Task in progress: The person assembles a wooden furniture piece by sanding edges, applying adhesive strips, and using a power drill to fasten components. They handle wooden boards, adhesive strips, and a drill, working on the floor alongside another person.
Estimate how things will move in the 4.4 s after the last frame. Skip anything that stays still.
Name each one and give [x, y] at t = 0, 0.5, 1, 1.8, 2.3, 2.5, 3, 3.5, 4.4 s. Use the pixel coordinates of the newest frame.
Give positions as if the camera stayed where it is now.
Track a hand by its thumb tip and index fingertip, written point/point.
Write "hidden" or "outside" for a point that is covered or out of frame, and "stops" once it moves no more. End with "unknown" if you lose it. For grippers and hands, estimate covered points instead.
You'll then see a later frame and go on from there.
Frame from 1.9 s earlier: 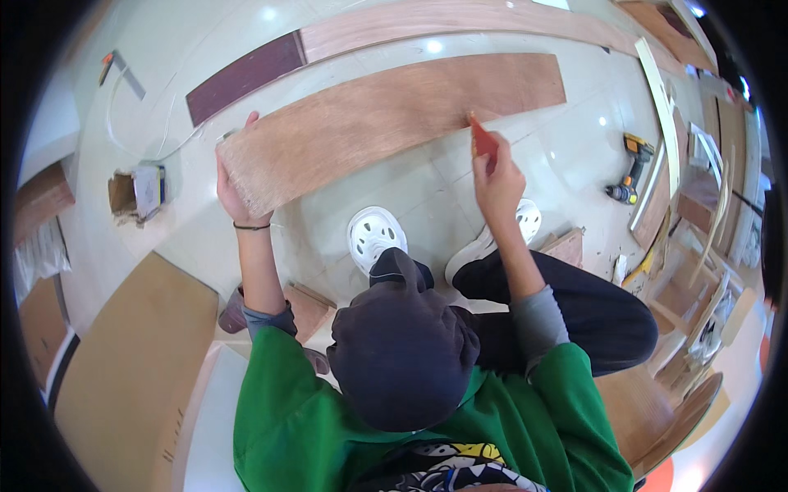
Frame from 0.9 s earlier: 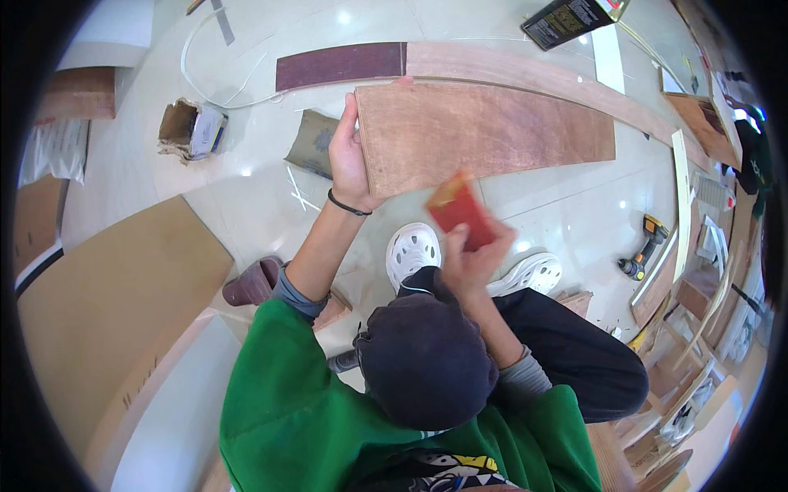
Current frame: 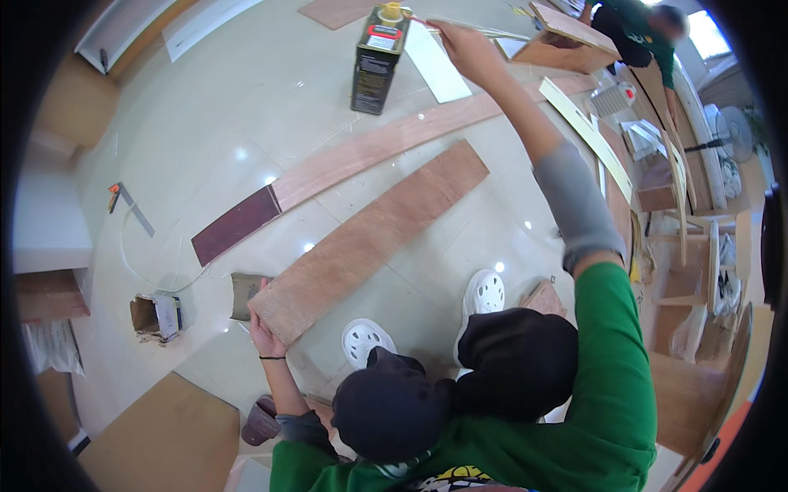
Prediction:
brown plywood board: [376, 234] [385, 241] [388, 242] [383, 248] [380, 261] [391, 258] [394, 242] [458, 171] [619, 207]
red glue spreader: [421, 21] [396, 9] [403, 6] [406, 5] [349, 6] [301, 13] [190, 52] stops
black metal glue can: [377, 64] [377, 64] [377, 64] [377, 64] [351, 58] [267, 79] [227, 88] stops
left hand: [252, 302]/[268, 281] [258, 309]/[273, 288] [258, 313]/[274, 293] [263, 322]/[276, 301] [273, 327]/[293, 308] [273, 337]/[293, 319] [243, 320]/[264, 298] [264, 230]/[271, 206] [569, 78]/[558, 75]
right hand: [448, 40]/[442, 23] [410, 20]/[400, 5] [413, 22]/outside [394, 51]/[451, 41] [336, 59]/[389, 39] [255, 85]/[296, 51] [499, 179]/[495, 181] [538, 181]/[493, 154] [648, 245]/[642, 225]

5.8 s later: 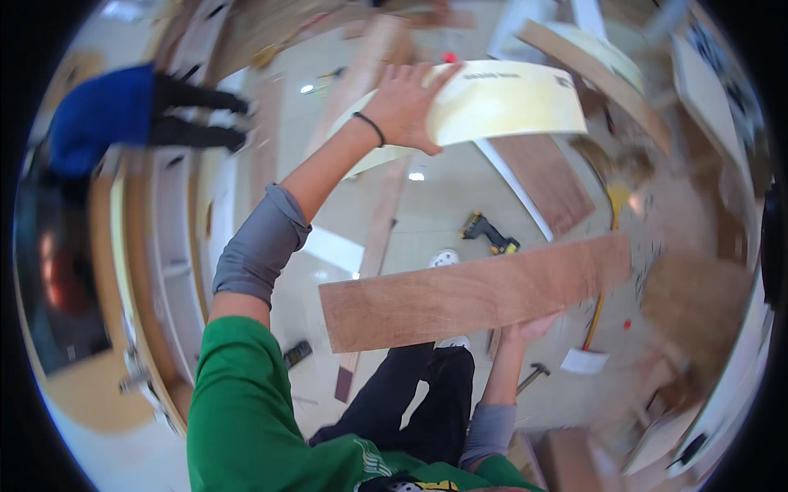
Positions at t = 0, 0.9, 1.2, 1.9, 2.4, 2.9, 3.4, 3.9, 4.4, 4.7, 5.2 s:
brown plywood board: [486, 293] hidden hidden [139, 372] [138, 375] [146, 382] [165, 400] [170, 403] stops
pale yellow laminate strip: [456, 108] [119, 444] outside outside outside [150, 478] [164, 473] [170, 473] stops
left hand: [433, 144]/[458, 63] [143, 464]/[101, 448] outside outside outside [165, 481]/outside [178, 484]/[169, 489] [182, 486]/outside stops

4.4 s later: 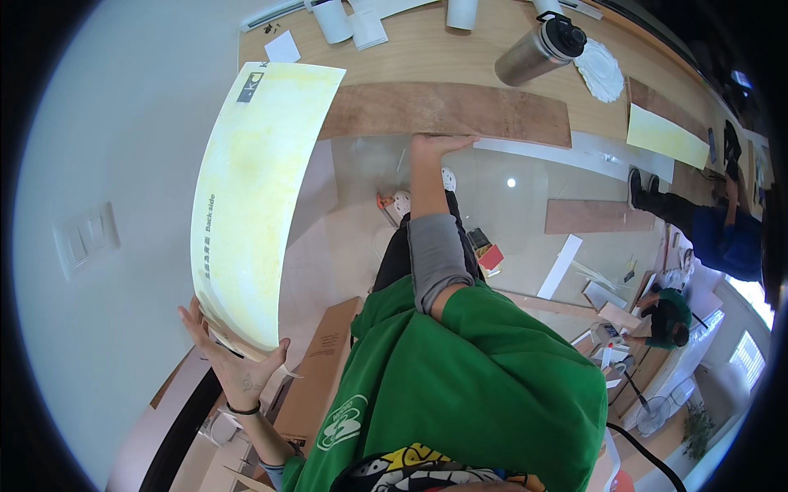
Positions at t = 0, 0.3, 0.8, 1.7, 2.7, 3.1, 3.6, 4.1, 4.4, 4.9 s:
brown plywood board: [425, 109] [424, 110] [422, 100] [437, 80] stops
pale yellow laminate strip: [243, 221] [237, 211] [232, 208] [236, 211] [289, 198] [339, 211] [403, 222] [416, 220] [394, 216] [429, 176]
left hand: [285, 341]/[178, 309] [281, 336]/[176, 304] [278, 334]/[171, 303] [282, 338]/[175, 308] [348, 325]/[240, 311] [352, 319]/[270, 283] [375, 307]/[340, 256] [382, 322]/[331, 291] [364, 317]/[316, 281] [376, 250]/[374, 182]
right hand: [482, 140]/[464, 111] [483, 131]/[464, 124] [480, 117]/[464, 119] [513, 110]/[514, 133] [551, 86]/[578, 92] [584, 128]/[558, 123] [591, 116]/[574, 122] [449, 134]/[432, 131] [441, 117]/[419, 112] [574, 124]/[540, 111]

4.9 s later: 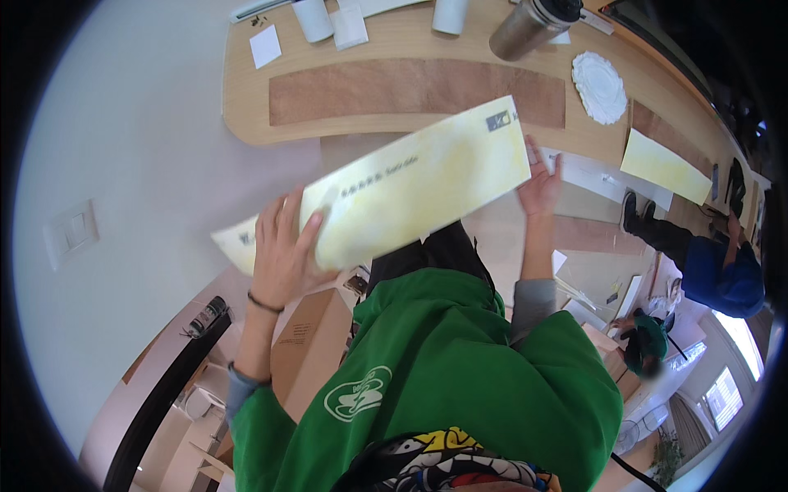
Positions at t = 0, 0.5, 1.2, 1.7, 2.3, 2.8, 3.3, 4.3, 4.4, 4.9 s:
pale yellow laminate strip: [382, 199] [393, 153] [407, 99] [420, 105] [430, 105] [431, 104] [428, 109] [422, 104] [423, 102] [425, 113]
left hand: [330, 261]/[320, 207] [351, 201]/[381, 142] [384, 137]/[423, 81] [406, 136]/[441, 83] [422, 134]/[455, 87] [421, 134]/[457, 87] [425, 136]/[455, 76] [261, 132]/[268, 132] [253, 128]/[260, 128] [236, 121]/[254, 129]
right hand: [557, 150]/[522, 133] [562, 110]/[535, 110] [586, 90]/[567, 89] [593, 107]/[582, 105] [589, 99]/[581, 101] [589, 100]/[579, 104] [583, 103]/[575, 105] [600, 117]/[589, 113] [597, 121]/[584, 117] [583, 126]/[572, 125]

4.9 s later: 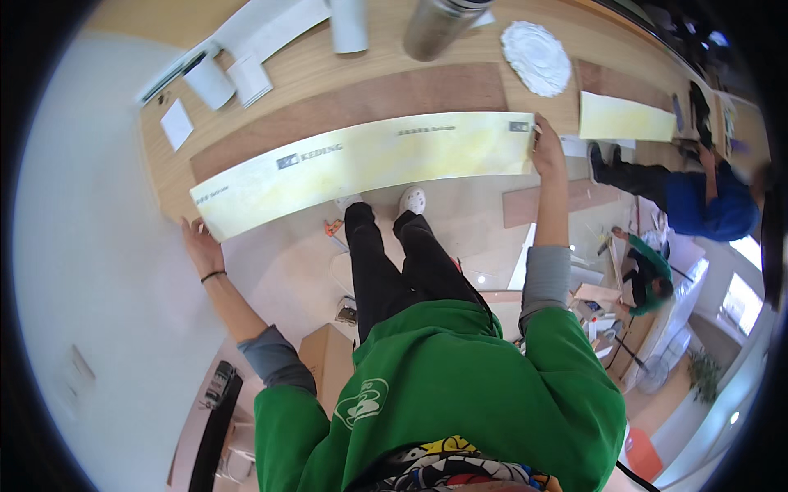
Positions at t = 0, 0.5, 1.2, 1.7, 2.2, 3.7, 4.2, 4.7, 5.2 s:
pale yellow laminate strip: [363, 157] [357, 156] [359, 153] [357, 156] [354, 145] [362, 139] [369, 132] [390, 133] [390, 133]
left hand: [181, 220]/[200, 221] [176, 219]/[199, 220] [174, 220]/[199, 218] [195, 231]/[204, 225] [190, 218]/[204, 210] [182, 212]/[197, 201] [184, 204]/[200, 195] [191, 218]/[185, 219] [505, 204]/[510, 192]
right hand: [535, 113]/[523, 115] [535, 117]/[523, 120] [538, 105]/[528, 104] [545, 104]/[533, 104] [532, 84]/[524, 85] [513, 99]/[509, 95] [504, 101]/[503, 92] [524, 142]/[547, 138] [469, 338]/[475, 333]

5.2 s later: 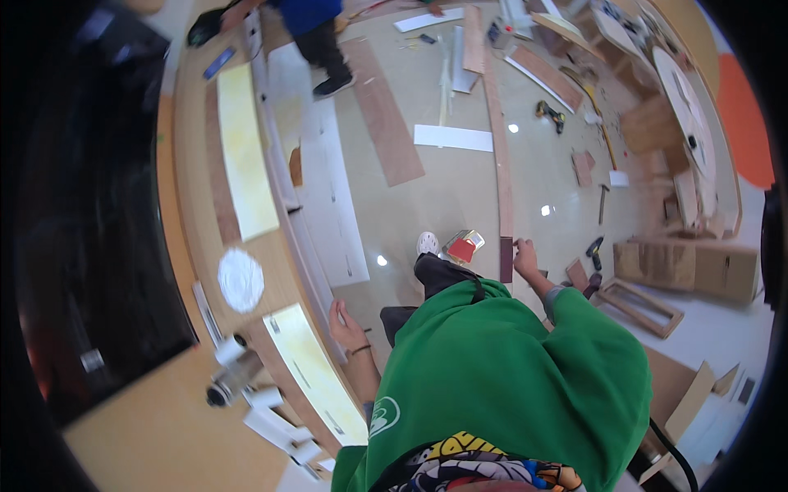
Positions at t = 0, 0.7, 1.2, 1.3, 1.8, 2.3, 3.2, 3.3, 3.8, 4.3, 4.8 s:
yellow and black cordless drill: [550, 116] [550, 116] [550, 116] [550, 116] [550, 116] [551, 124] [549, 26] [540, 26] [520, 46] [519, 49] [511, 56]
left hand: [342, 306]/[334, 299] [491, 126]/[492, 138] [448, 110]/[442, 113] [454, 114]/[450, 115] [475, 77]/[457, 66] [477, 74]/[466, 57] [458, 61]/[448, 69] [463, 64]/[453, 72] [467, 84]/[462, 91] [463, 76]/[456, 79] [469, 66]/[461, 73]
right hand: [516, 251]/[513, 242] [545, 192]/[553, 185] [607, 151]/[611, 158] [605, 134]/[610, 143] [571, 118]/[568, 124] [550, 124]/[553, 125] [556, 30]/[553, 24] [544, 26]/[537, 24] [519, 46]/[513, 46] [517, 49]/[512, 48] [505, 58]/[501, 57]

